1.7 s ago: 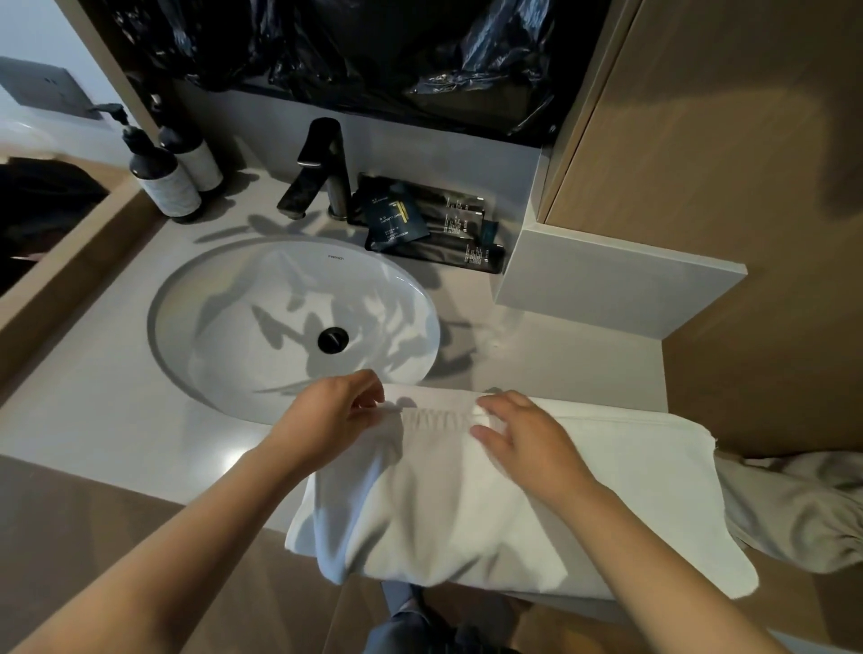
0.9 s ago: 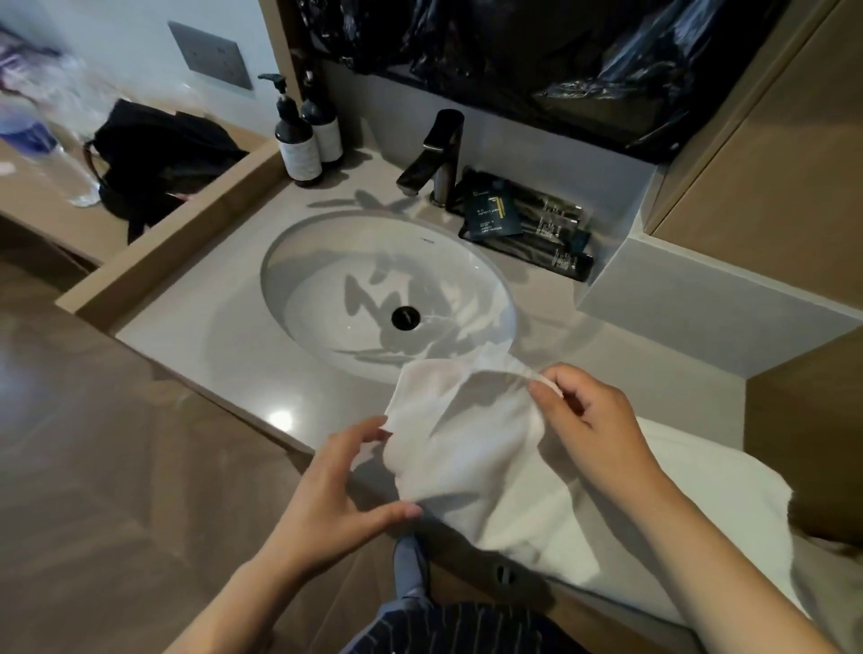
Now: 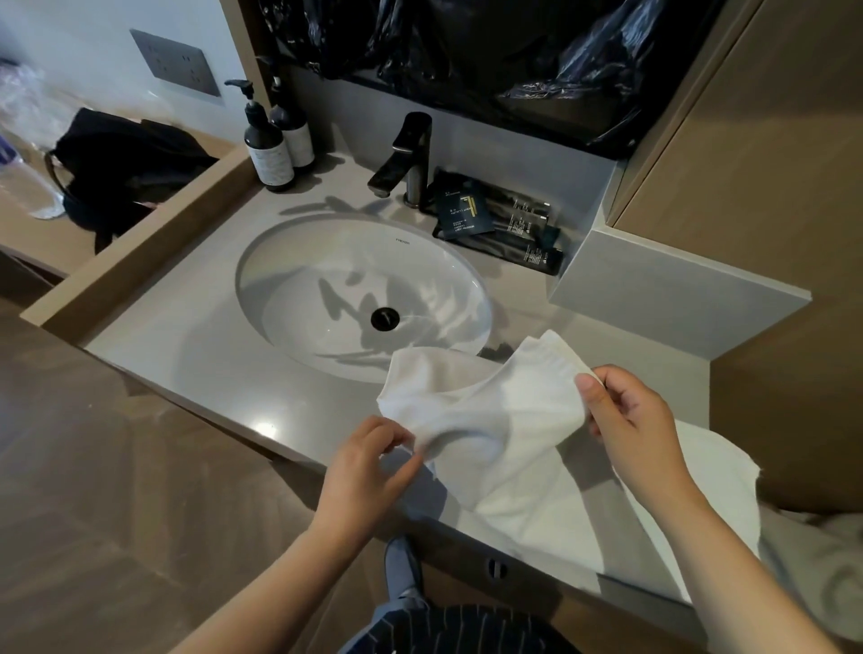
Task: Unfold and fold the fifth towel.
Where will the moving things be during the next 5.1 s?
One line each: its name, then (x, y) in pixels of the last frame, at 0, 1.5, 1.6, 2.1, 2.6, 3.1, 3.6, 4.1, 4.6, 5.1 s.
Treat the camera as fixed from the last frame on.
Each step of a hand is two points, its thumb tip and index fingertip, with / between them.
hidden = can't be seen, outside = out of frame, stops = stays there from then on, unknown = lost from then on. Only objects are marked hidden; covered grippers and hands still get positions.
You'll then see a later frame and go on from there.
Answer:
white hand towel: (546, 472) (557, 460) (558, 461) (531, 497) (542, 488) (548, 479) (553, 476) (558, 472) (557, 466) (557, 464)
left hand: (425, 457)/(419, 445) (440, 394)/(441, 373) (444, 396)/(446, 388) (388, 411)/(383, 418) (414, 378)/(408, 367) (421, 370)/(422, 348) (403, 352)/(388, 373) (407, 348)/(390, 367) (413, 337)/(403, 361) (415, 334)/(400, 346)
right hand: (584, 377)/(579, 402) (559, 368)/(575, 400) (559, 362)/(577, 395) (455, 388)/(459, 369) (498, 402)/(502, 379) (535, 388)/(546, 396) (557, 403)/(569, 406) (575, 395)/(585, 406) (591, 382)/(593, 401) (602, 382)/(610, 400)

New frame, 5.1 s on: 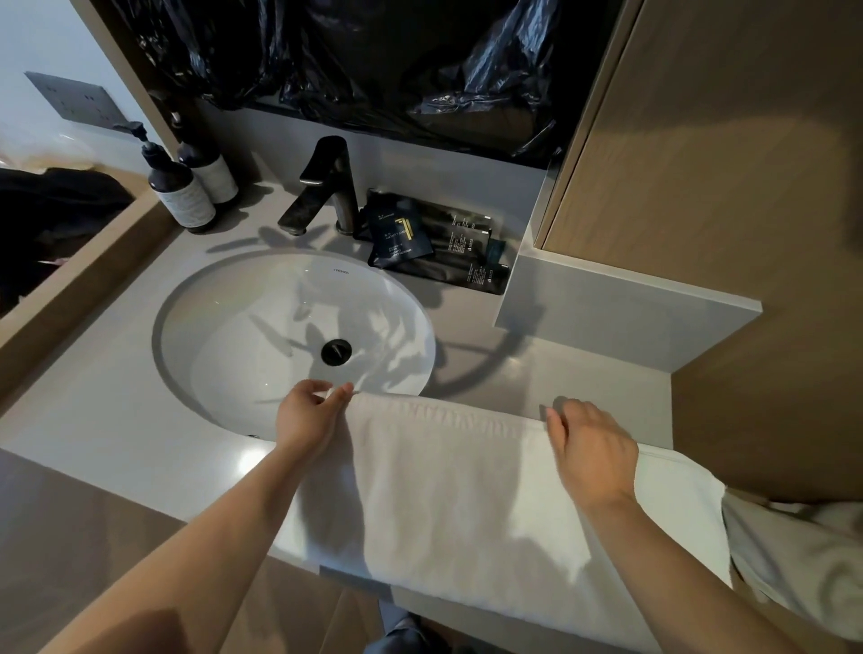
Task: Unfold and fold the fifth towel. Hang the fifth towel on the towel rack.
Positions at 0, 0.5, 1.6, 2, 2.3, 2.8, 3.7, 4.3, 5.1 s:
white hand towel: (510, 512) (507, 512) (509, 529) (755, 418) outside hidden hidden hidden hidden
left hand: (348, 381)/(334, 395) (349, 371)/(338, 388) (463, 277)/(428, 296) (547, 233)/(504, 236) outside/(804, 159) unknown
right hand: (552, 413)/(565, 430) (580, 416)/(587, 447) (493, 348)/(497, 348) outside unknown

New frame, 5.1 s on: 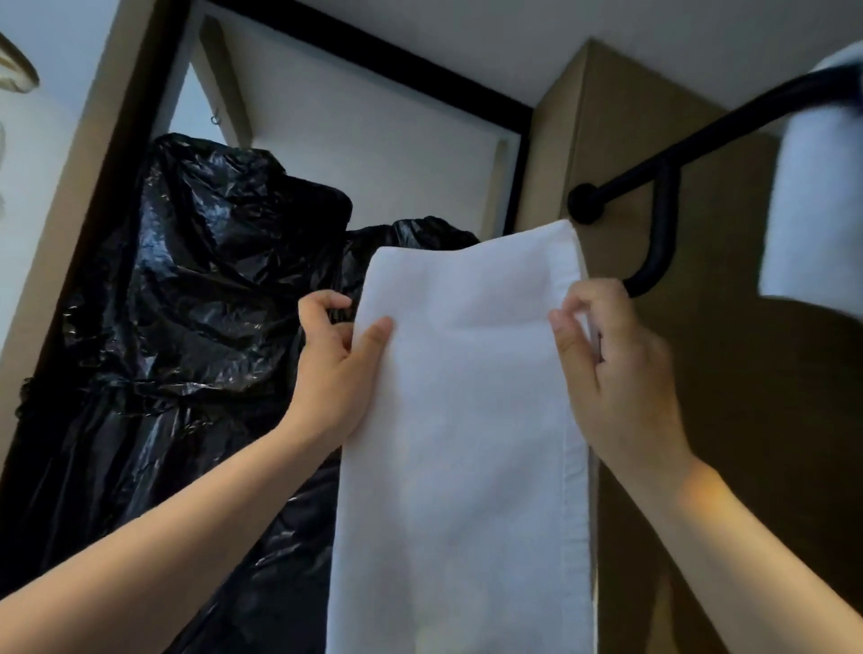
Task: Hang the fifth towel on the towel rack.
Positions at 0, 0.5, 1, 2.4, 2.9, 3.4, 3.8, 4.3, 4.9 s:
white hand towel: (465, 465) (559, 399) (585, 329) (638, 319) (623, 316) (657, 272) (675, 305) (656, 308) (650, 306)
left hand: (383, 312)/(353, 299) (513, 236)/(515, 225) (537, 173)/(557, 145) (594, 209)/(590, 242) (588, 207)/(583, 241) (606, 136)/(594, 171) (605, 163)/(604, 199) (601, 221)/(602, 249) (592, 206)/(589, 240)
right hand: (557, 313)/(560, 312) (646, 263)/(660, 192) (667, 201)/(677, 107) (702, 118)/(769, 70) (710, 209)/(745, 219) (766, 29)/(785, 41) (727, 84)/(756, 91) (713, 93)/(750, 82) (717, 166)/(791, 193)

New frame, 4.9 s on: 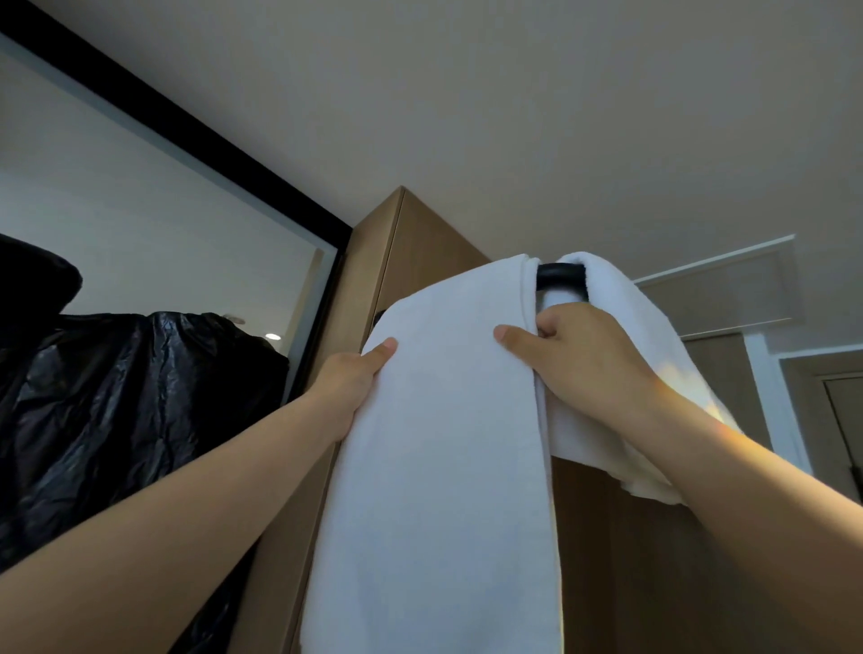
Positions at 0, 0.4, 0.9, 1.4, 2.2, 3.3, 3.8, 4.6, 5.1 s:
white hand towel: (445, 452) (456, 391) (440, 421) (436, 415) (426, 387) (434, 391) (435, 384) (436, 364) (432, 381)
left hand: (395, 334)/(391, 368) (394, 274)/(375, 297) (391, 310)/(382, 341) (379, 392)/(387, 426) (372, 343)/(366, 375) (376, 351)/(362, 381) (376, 364)/(366, 354) (426, 497)/(459, 422) (422, 499)/(432, 462)
right hand: (498, 322)/(553, 358) (487, 231)/(522, 255) (483, 269)/(504, 266) (479, 347)/(517, 336) (466, 282)/(486, 297) (458, 269)/(505, 270) (484, 369)/(492, 335) (482, 484)/(483, 482) (500, 470)/(498, 477)

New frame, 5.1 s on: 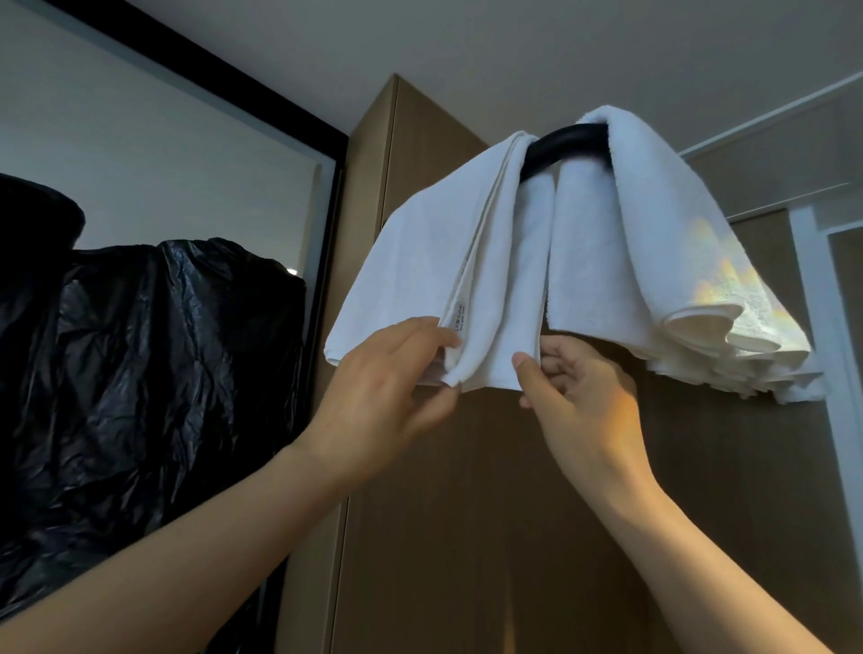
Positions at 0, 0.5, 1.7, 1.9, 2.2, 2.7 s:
left hand: (447, 384)/(453, 350) (456, 369)/(461, 341) (494, 385)/(490, 363) (488, 387)/(488, 351) (489, 380)/(490, 354) (484, 387)/(488, 353)
right hand: (521, 350)/(519, 357) (517, 365)/(526, 337) (519, 347)/(523, 349) (515, 360)/(530, 333) (519, 365)/(528, 339) (550, 373)/(545, 340)

